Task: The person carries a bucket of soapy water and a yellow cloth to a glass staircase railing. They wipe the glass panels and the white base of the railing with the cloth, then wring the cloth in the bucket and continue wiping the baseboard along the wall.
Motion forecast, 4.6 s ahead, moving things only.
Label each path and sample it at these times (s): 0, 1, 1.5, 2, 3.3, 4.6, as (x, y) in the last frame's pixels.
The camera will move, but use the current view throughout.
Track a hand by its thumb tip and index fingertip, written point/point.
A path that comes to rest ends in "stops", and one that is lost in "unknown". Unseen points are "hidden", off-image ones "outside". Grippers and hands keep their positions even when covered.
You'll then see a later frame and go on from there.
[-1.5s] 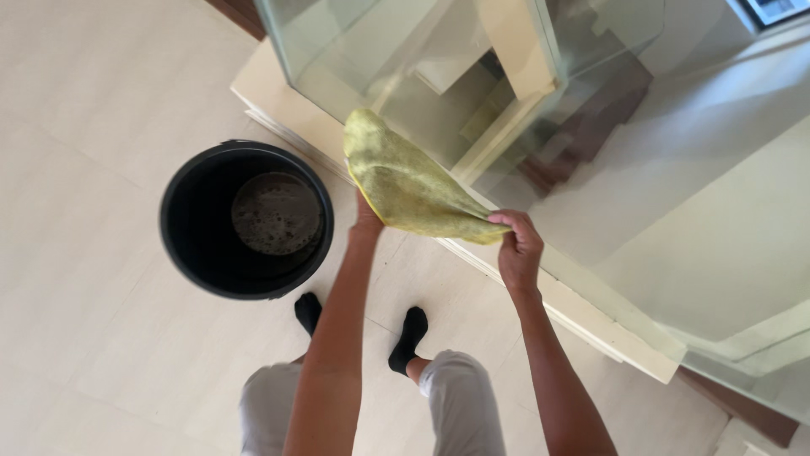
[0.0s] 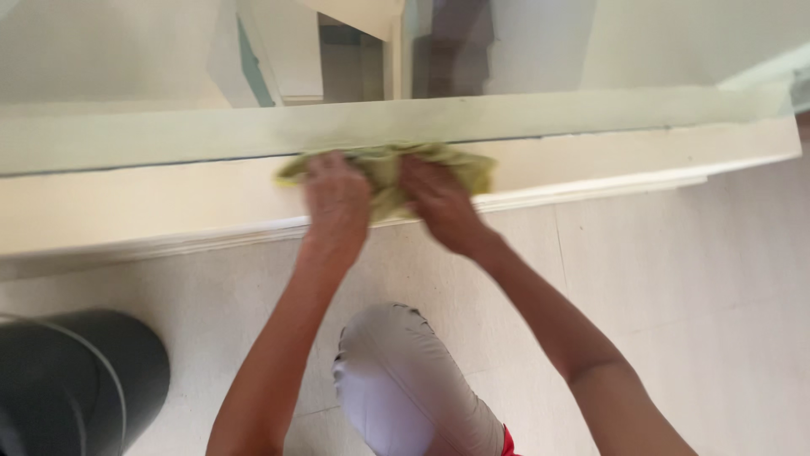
yellow cloth: (386, 175) (597, 163) (693, 143) (615, 131) (325, 166) (211, 158)
black bucket: (70, 386) (70, 386) (70, 386) (70, 386) (70, 386) outside
left hand: (348, 200)/(339, 187) (513, 217)/(533, 183) (623, 203)/(620, 162) (551, 178)/(549, 178) (297, 174)/(296, 176) (83, 310)/(65, 312)
right hand: (407, 201)/(399, 173) (600, 167)/(628, 154) (700, 138)/(736, 126) (587, 120)/(621, 112) (346, 184)/(349, 179) (298, 146)/(285, 122)

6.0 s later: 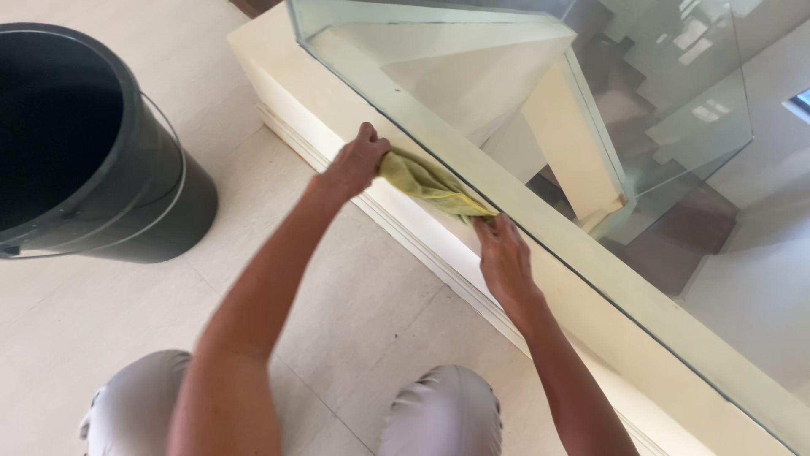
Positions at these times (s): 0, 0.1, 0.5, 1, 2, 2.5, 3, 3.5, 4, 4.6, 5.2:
yellow cloth: (432, 185) (425, 189) (405, 165) (318, 67) (308, 130) (362, 199) (307, 146) (376, 206) (337, 164) (321, 156) (372, 210)
left hand: (380, 164)/(388, 153) (377, 158)/(381, 152) (384, 165)/(392, 152) (306, 52)/(307, 47) (294, 120)/(281, 108) (357, 201)/(351, 192) (297, 144)/(291, 133) (380, 214)/(372, 201) (344, 180)/(333, 164) (330, 162)/(308, 146) (385, 227)/(370, 206)
right hand: (489, 234)/(477, 217) (487, 233)/(476, 220) (442, 212)/(431, 192) (350, 102)/(334, 89) (330, 164)/(314, 148) (392, 227)/(381, 215) (344, 175)/(321, 154) (399, 227)/(382, 211) (364, 195)/(348, 177) (348, 184)/(334, 166) (398, 233)/(385, 212)

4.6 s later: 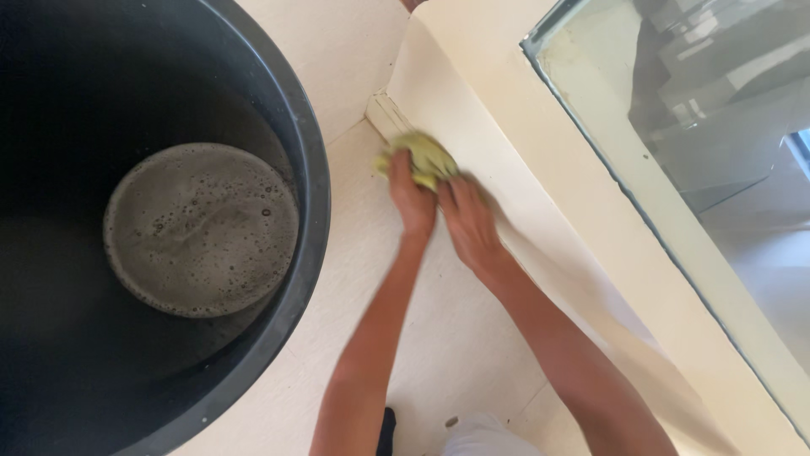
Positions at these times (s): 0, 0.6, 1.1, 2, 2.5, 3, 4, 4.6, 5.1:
yellow cloth: (421, 160) (471, 239) (421, 144) (554, 224) (532, 114) (671, 363) outside outside outside
left hand: (426, 165)/(405, 141) (477, 258)/(467, 231) (427, 152)/(412, 124) (545, 234)/(547, 207) (508, 102)/(509, 73) (638, 345)/(648, 330) outside outside outside
right hand: (453, 205)/(444, 181) (506, 279)/(498, 253) (469, 212)/(457, 194) (649, 209)/(640, 202) (556, 183)/(546, 166) (733, 424)/(730, 406) outside outside outside

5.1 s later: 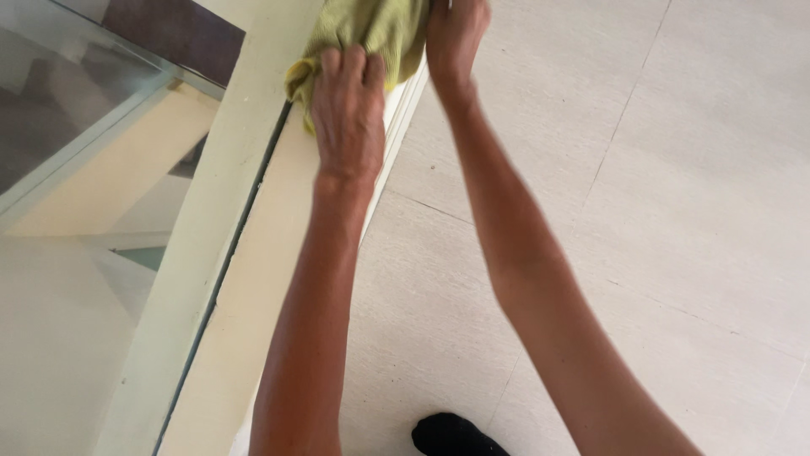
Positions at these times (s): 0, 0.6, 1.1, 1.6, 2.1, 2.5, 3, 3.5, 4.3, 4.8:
yellow cloth: (364, 38) (369, 193) (381, 157) (418, 84) (456, 64) (410, 133) (409, 128) (358, 263) (312, 368) (310, 371)
left hand: (374, 86)/(372, 59) (374, 254)/(365, 222) (386, 225)/(385, 187) (405, 200)/(422, 158) (426, 140)/(420, 104) (396, 238)/(393, 218) (396, 222)/(392, 193) (347, 349)/(345, 347) outside/(297, 455) (294, 434)/(292, 430)
right hand: (441, 10)/(431, 12) (387, 140)/(386, 134) (397, 111)/(414, 80) (439, 28)/(464, 7) (479, 11)/(473, 6) (425, 94)/(414, 98) (429, 74)/(433, 56) (366, 227)/(367, 197) (319, 330)/(330, 296) (310, 316)/(322, 293)

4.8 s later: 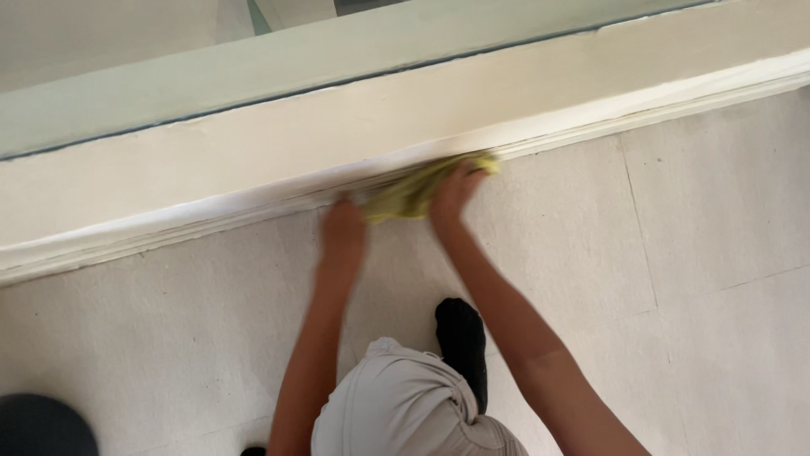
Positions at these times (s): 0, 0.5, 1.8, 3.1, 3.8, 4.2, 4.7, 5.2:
yellow cloth: (418, 187) (361, 199) (360, 187) (216, 234) (112, 266) (264, 224) (171, 217) (60, 237)
left hand: (357, 213)/(356, 209) (311, 209)/(313, 208) (341, 200)/(313, 192) (183, 211)/(168, 212) (65, 251)/(56, 260) (201, 219)/(199, 220) (149, 194)/(119, 201) (10, 231)/outside
right hand: (471, 153)/(483, 151) (404, 182)/(406, 178) (394, 170)/(414, 160) (285, 237)/(265, 221) (203, 266)/(160, 251) (322, 207)/(304, 202) (235, 216)/(204, 210) (182, 225)/(145, 219)

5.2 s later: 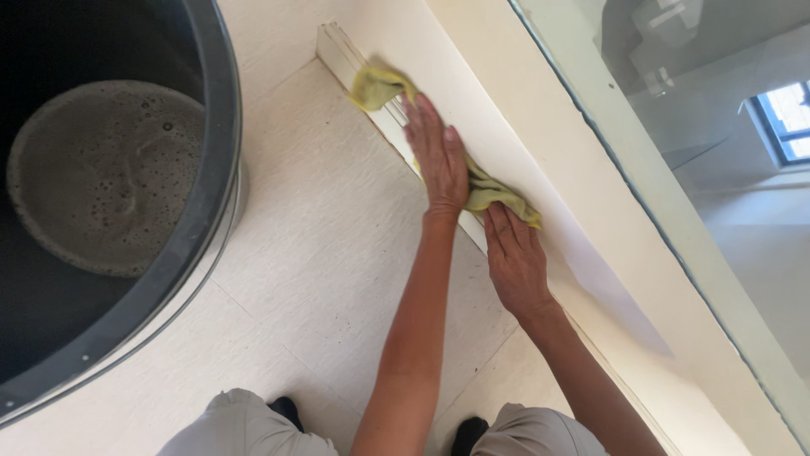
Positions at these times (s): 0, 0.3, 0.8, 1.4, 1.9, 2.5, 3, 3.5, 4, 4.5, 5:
yellow cloth: (445, 152) (456, 152) (476, 168) (466, 173) (410, 89) (461, 208) (413, 139) (523, 307) (476, 273) (515, 322) (537, 373)
left hand: (453, 125)/(425, 85) (492, 149)/(474, 100) (490, 154)/(474, 111) (454, 146)/(416, 110) (370, 35)/outside (466, 202)/(454, 178) (414, 133)/(383, 101) (519, 293)/(531, 278) (472, 248)/(467, 232) (515, 326)/(530, 313) (522, 362)/(529, 351)
right hand: (495, 240)/(491, 212) (497, 242)/(494, 217) (507, 239)/(506, 215) (505, 239)/(502, 214) (474, 160)/(468, 124) (491, 261)/(486, 240) (459, 205)/(452, 181) (531, 325)/(532, 314) (498, 314)/(502, 303) (516, 341)/(521, 330) (559, 395)/(565, 392)

